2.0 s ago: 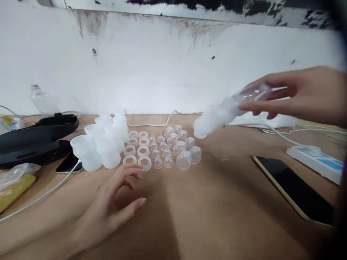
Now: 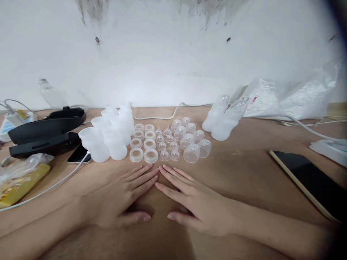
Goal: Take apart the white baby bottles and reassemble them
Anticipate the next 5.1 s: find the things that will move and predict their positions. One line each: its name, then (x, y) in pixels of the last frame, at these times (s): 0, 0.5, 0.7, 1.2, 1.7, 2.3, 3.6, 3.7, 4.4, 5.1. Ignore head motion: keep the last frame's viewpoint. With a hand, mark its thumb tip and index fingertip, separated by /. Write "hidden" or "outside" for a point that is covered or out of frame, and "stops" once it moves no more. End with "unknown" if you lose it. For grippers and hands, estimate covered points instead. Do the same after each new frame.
translucent screw ring: (151, 156) (151, 156) (151, 156) (151, 156) (149, 167) (146, 172) (157, 171) (159, 175) (161, 172) (161, 171)
clear silicone nipple: (175, 155) (175, 155) (175, 155) (175, 155) (176, 153) (172, 176) (158, 170) (160, 173) (161, 173) (160, 165)
left hand: (150, 219)/(162, 175) (150, 219)/(163, 176) (150, 220)/(162, 176) (149, 216)/(162, 175) (150, 183)/(156, 169) (149, 177)/(154, 164) (158, 179)/(157, 163) (161, 185)/(161, 167) (161, 169)/(158, 170) (155, 174)/(152, 173)
right hand: (170, 222)/(155, 185) (170, 221)/(155, 184) (169, 220)/(156, 182) (170, 208)/(161, 172) (179, 148)/(179, 151) (171, 182)/(168, 177) (164, 168)/(160, 159) (161, 169)/(157, 167) (161, 167)/(160, 169) (165, 174)/(165, 170)

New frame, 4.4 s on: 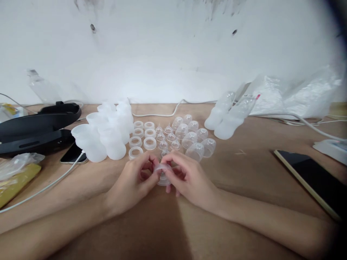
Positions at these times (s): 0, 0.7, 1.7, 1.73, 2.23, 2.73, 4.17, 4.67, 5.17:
translucent screw ring: (163, 174) (163, 173) (163, 168) (163, 167) (162, 168) (161, 168) (170, 164) (178, 160) (179, 151)
clear silicone nipple: (163, 176) (162, 166) (163, 166) (163, 166) (162, 167) (161, 159) (174, 155) (181, 155) (183, 151)
white baby bottle body: (113, 142) (113, 142) (113, 142) (113, 142) (113, 142) (113, 142) (127, 152) (153, 160) (148, 155)
left hand: (163, 170)/(159, 171) (157, 175)/(153, 175) (164, 164)/(161, 168) (164, 163)/(161, 167) (163, 161)/(159, 167) (158, 170)/(158, 170) (139, 159)/(127, 126) (159, 179)/(155, 163) (147, 166)/(144, 152)
right hand: (163, 168)/(162, 170) (167, 176)/(168, 171) (165, 162)/(163, 165) (165, 162)/(163, 165) (162, 162)/(163, 164) (162, 171)/(168, 163) (177, 161)/(174, 151) (184, 156)/(175, 149) (186, 152)/(182, 152)

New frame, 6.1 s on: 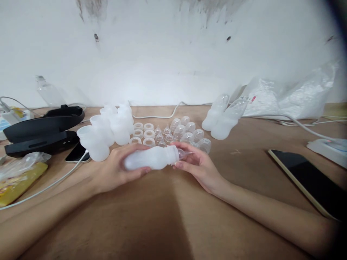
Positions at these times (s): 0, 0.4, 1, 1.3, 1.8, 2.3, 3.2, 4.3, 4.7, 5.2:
left hand: (150, 168)/(151, 151) (146, 158)/(148, 156) (148, 168)/(144, 144) (145, 167)/(144, 142) (136, 155)/(137, 138) (143, 161)/(141, 141) (148, 175)/(155, 157) (143, 167)/(145, 146) stops

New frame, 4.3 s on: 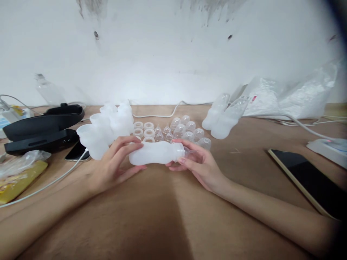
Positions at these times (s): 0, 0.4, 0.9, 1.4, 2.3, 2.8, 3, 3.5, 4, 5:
translucent screw ring: (178, 152) (178, 151) (178, 151) (179, 151) (178, 158) (168, 143) (167, 142) (154, 133) (164, 145) (168, 150)
clear silicone nipple: (188, 152) (187, 152) (188, 152) (189, 152) (189, 158) (178, 140) (177, 139) (164, 130) (174, 143) (178, 148)
white baby bottle body: (152, 153) (152, 153) (152, 153) (153, 153) (151, 162) (142, 151) (142, 150) (133, 143) (139, 152) (143, 156)
clear dome cap: hidden hidden hidden hidden hidden (191, 151) (191, 150) (184, 129) (181, 141) (180, 148)
left hand: (143, 166)/(145, 144) (143, 166)/(145, 143) (142, 166)/(144, 143) (142, 163)/(143, 138) (142, 176)/(146, 150) (139, 161)/(135, 143) (139, 160)/(136, 143) (129, 146)/(127, 140) (136, 155)/(134, 145) (140, 165)/(136, 150)
right hand: (177, 159)/(172, 142) (176, 158)/(172, 141) (177, 159)/(173, 141) (178, 160)/(172, 141) (176, 170)/(171, 148) (196, 142)/(193, 131) (196, 153)/(190, 143) (194, 131)/(186, 125) (186, 146)/(181, 132) (182, 155)/(175, 138)

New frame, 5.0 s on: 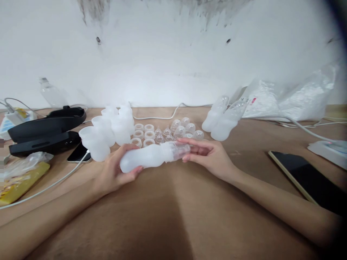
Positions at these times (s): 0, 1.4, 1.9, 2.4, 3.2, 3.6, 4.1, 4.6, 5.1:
translucent screw ring: (168, 152) hidden (255, 121) (250, 123) stops
clear silicone nipple: (178, 150) hidden (264, 112) (262, 113) (257, 116) stops
white baby bottle body: (143, 157) hidden (240, 136) (237, 137) stops
clear dome cap: (179, 150) hidden (265, 112) (259, 115) stops
translucent screw ring: (136, 153) (136, 153) (136, 153) (136, 153) (136, 153) (136, 153) (136, 153) (145, 165) (152, 162)
clear silicone nipple: (163, 155) (163, 155) (163, 155) (163, 155) (163, 155) (163, 155) (163, 155) (163, 154) (170, 150)
left hand: (140, 166)/(137, 152) (154, 190)/(155, 159) (154, 188)/(156, 162) (154, 192)/(162, 163) (150, 218)/(160, 170) (149, 216)/(161, 170) (150, 216)/(160, 172) (145, 176)/(148, 171) (153, 170)/(156, 157)

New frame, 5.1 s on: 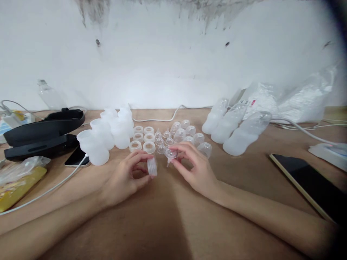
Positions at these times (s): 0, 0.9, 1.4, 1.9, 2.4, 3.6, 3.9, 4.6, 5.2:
translucent screw ring: (152, 167) (155, 169) (159, 169) (156, 170) (156, 173) (157, 171) (156, 163) (156, 166) (158, 166)
clear silicone nipple: (171, 155) (158, 169) (159, 168) (156, 170) (156, 174) (157, 172) (156, 166) (156, 172) (158, 168)
left hand: (153, 174)/(156, 161) (156, 179)/(157, 160) (162, 181)/(163, 162) (159, 175)/(162, 163) (159, 176)/(161, 168) (160, 165)/(156, 170) (161, 170)/(153, 164) (161, 169)/(149, 166) (159, 162)/(157, 165)
right hand: (173, 159)/(167, 150) (162, 166)/(158, 157) (156, 165)/(156, 161) (155, 174)/(156, 161) (156, 181)/(157, 167) (156, 163)/(159, 167) (155, 166)/(158, 160) (157, 169)/(160, 163) (160, 162)/(161, 163)

